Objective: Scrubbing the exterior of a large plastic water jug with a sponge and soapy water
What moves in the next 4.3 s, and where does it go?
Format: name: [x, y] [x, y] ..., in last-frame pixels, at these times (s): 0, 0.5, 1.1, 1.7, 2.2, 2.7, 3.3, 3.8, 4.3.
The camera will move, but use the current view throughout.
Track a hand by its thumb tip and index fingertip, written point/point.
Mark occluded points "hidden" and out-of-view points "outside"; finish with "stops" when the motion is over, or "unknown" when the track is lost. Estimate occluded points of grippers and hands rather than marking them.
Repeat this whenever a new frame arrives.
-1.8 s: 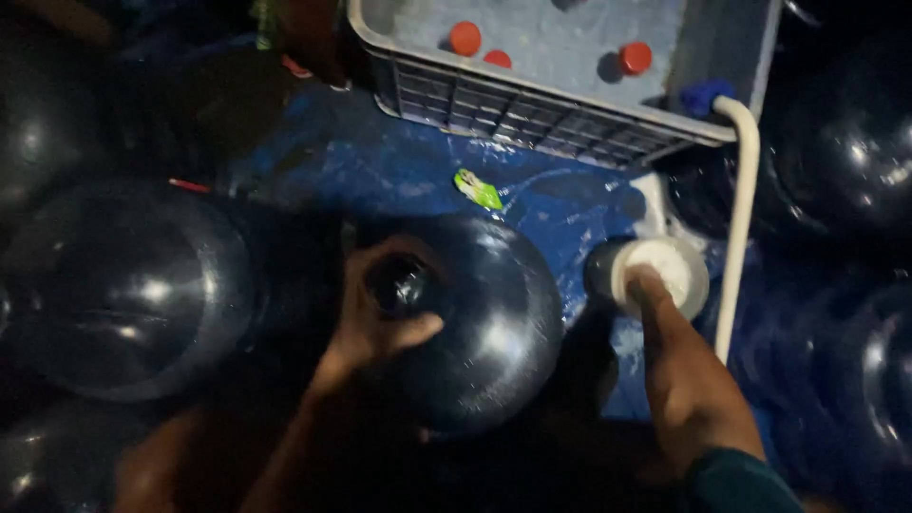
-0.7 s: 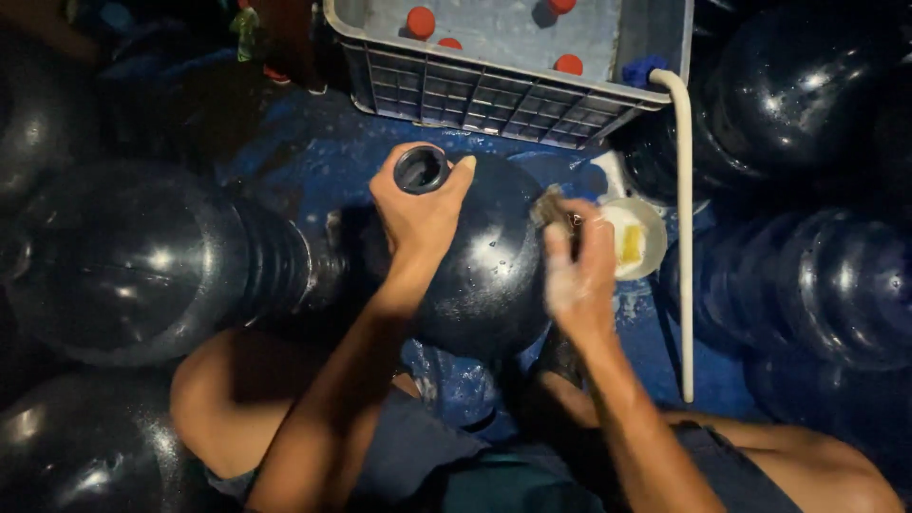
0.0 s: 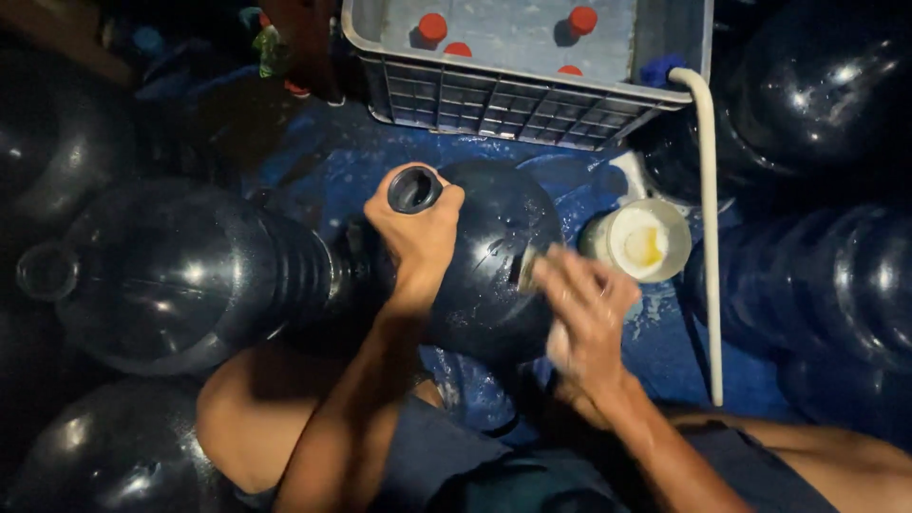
large dark blue plastic water jug: [477, 261] [478, 263] [474, 254] [471, 252] [475, 249] [471, 250] [464, 249] [461, 247] [458, 256]
soapy scrubbing sponge: [529, 268] [536, 246] [515, 312] [483, 264] [446, 306] [466, 329] [519, 275] [511, 270] [483, 265]
left hand: [453, 192]/[441, 179] [439, 194]/[429, 180] [418, 182]/[403, 169] [428, 184]/[406, 174] [414, 172]/[389, 177] [390, 184]/[364, 178] [394, 184]/[370, 179] [394, 186]/[371, 180] [401, 193]/[384, 183]
right hand: [562, 306]/[533, 268] [555, 286]/[539, 245] [514, 363]/[507, 317] [489, 346]/[479, 262] [466, 337]/[428, 318] [470, 373]/[452, 348] [514, 333]/[512, 280] [506, 328]/[503, 274] [498, 337]/[472, 276]

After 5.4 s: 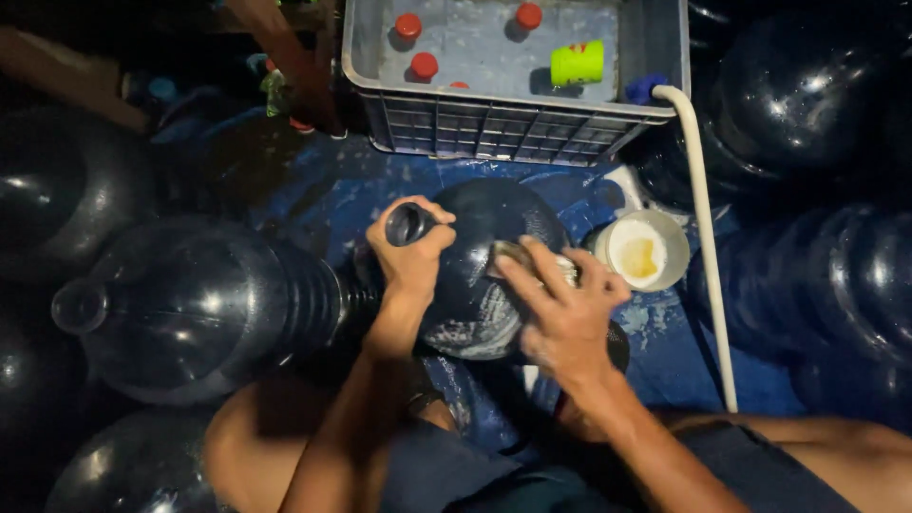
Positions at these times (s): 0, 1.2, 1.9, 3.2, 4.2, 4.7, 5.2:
large dark blue plastic water jug: [477, 271] [489, 300] [500, 302] [481, 277] [475, 276] [473, 296] [478, 286]
soapy scrubbing sponge: [509, 258] [518, 245] [534, 221] [558, 285] [521, 322] [546, 263] [473, 343]
left hand: [454, 231]/[444, 215] [486, 260]/[459, 252] [484, 266]/[466, 253] [437, 226]/[418, 212] [426, 215]/[397, 199] [439, 227]/[417, 208] [442, 232]/[421, 209]
right hand: [523, 315]/[501, 261] [568, 300]/[517, 243] [562, 282]/[536, 212] [557, 331]/[551, 290] [535, 370]/[516, 327] [562, 299]/[549, 267] [511, 387]/[472, 354]

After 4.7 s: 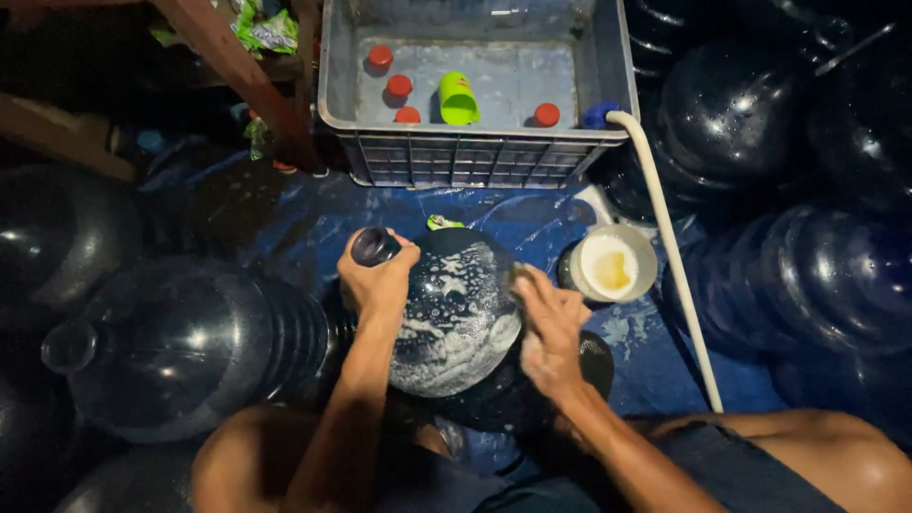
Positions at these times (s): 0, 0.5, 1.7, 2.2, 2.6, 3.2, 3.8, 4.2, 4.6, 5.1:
large dark blue plastic water jug: [453, 316] [456, 307] [463, 302] [457, 307] [457, 315] [457, 329] [458, 322] [462, 335] [465, 337] [457, 338]
soapy scrubbing sponge: [517, 279] [453, 360] [506, 348] [523, 273] [525, 277] [516, 285] [461, 361] [489, 273] [490, 260] [485, 288]
left hand: [416, 254]/[394, 238] [419, 258]/[397, 238] [422, 263]/[406, 242] [423, 265]/[401, 242] [426, 283]/[406, 255] [434, 296]/[422, 269] [441, 297]/[427, 272] [455, 305]/[443, 280] [456, 308]/[444, 279] [449, 304]/[436, 277]
right hand: [536, 312]/[519, 282] [492, 400]/[452, 371] [524, 370]/[509, 356] [537, 322]/[528, 278] [540, 318]/[516, 286] [555, 317]/[516, 291] [519, 380]/[454, 365] [534, 311]/[485, 271] [536, 307]/[482, 257] [536, 330]/[475, 292]

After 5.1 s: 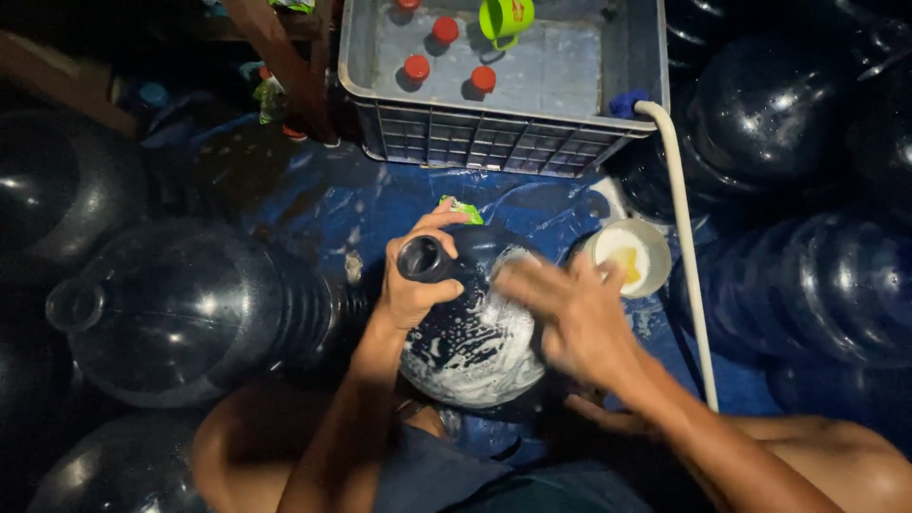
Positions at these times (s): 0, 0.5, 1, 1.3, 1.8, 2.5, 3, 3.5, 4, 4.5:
large dark blue plastic water jug: [475, 322] [489, 324] [490, 315] [483, 297] [463, 302] [484, 286] [473, 295] [478, 303] [483, 294] [478, 300]
soapy scrubbing sponge: [506, 274] [510, 250] [515, 228] [541, 255] [511, 320] [481, 324] [544, 306] [541, 257] [460, 311] [480, 350]
left hand: [469, 287]/[457, 258] [478, 283]/[467, 255] [474, 275]/[464, 248] [465, 247]/[435, 202] [427, 224]/[403, 208] [436, 238]/[415, 213] [437, 248]/[416, 221] [452, 259]/[433, 233] [460, 254]/[443, 227] [443, 251]/[424, 226]
right hand: [555, 319]/[495, 277] [491, 269]/[455, 237] [541, 267]/[506, 213] [565, 298]/[549, 248] [529, 354]/[503, 323] [520, 384]/[480, 334] [568, 344]/[535, 314] [566, 294]/[542, 255] [490, 356]/[445, 318] [523, 378]/[479, 361]

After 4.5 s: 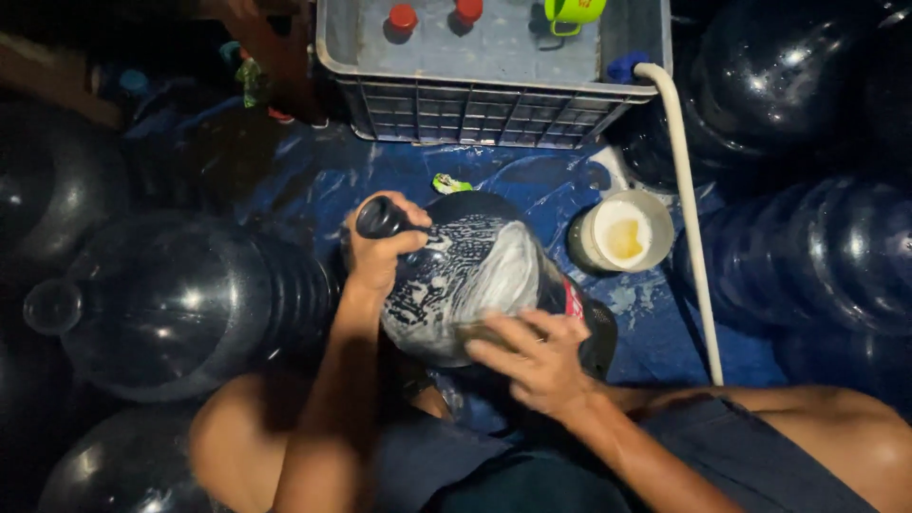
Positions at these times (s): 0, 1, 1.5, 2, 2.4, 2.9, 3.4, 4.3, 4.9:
large dark blue plastic water jug: [470, 285] [466, 291] [475, 312] [487, 317] [497, 327] [480, 319] [481, 314] [457, 299] [455, 307]
soapy scrubbing sponge: [473, 336] [506, 265] [490, 314] [528, 249] [487, 234] [502, 261] [520, 286] [507, 267] [525, 270]
left hand: [433, 237]/[412, 211] [438, 251]/[417, 218] [456, 279]/[442, 244] [474, 275]/[457, 242] [485, 286]/[472, 253] [474, 280]/[462, 250] [471, 277]/[464, 248] [422, 218]/[399, 202] [413, 229]/[399, 214]
right hand: [517, 363]/[472, 348] [547, 301]/[500, 271] [547, 327]/[479, 320] [576, 288]/[518, 247] [509, 253]/[474, 228] [552, 303]/[487, 249] [552, 347]/[511, 276] [530, 301]/[504, 271] [535, 300]/[529, 267]

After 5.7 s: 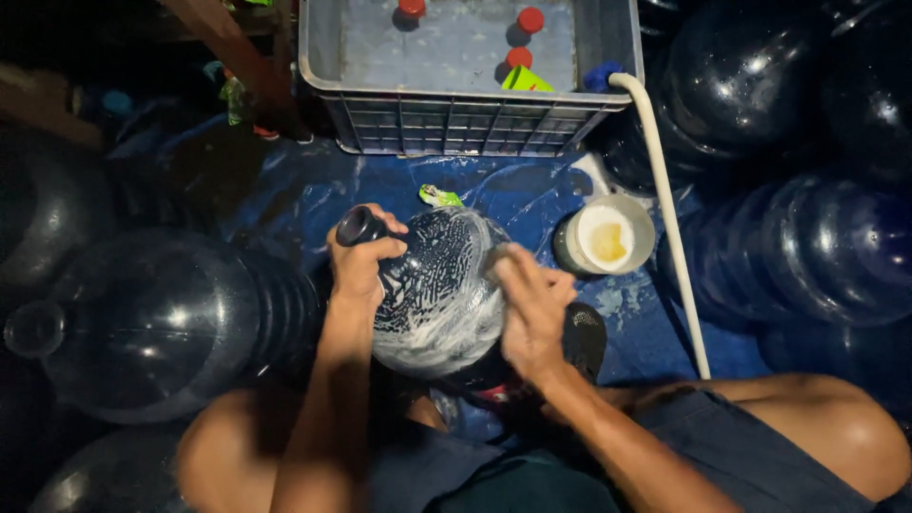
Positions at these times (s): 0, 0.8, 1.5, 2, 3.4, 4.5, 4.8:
large dark blue plastic water jug: [449, 299] [450, 291] [451, 291] [455, 279] [465, 275] [445, 267] [439, 268]
soapy scrubbing sponge: [500, 264] [482, 266] [524, 258] [475, 290] hidden [501, 277] [461, 291]
left hand: [409, 250]/[385, 219] [414, 259]/[390, 226] [407, 257]/[385, 224] [402, 245]/[377, 215] [401, 280]/[384, 242] [390, 228]/[365, 213] [395, 226]/[372, 210]
right hand: [515, 287]/[494, 261] [499, 285]/[465, 263] [537, 283]/[526, 253] [500, 315]/[471, 292] [597, 245]/[596, 246] [521, 305]/[505, 283] [501, 314]/[459, 299]

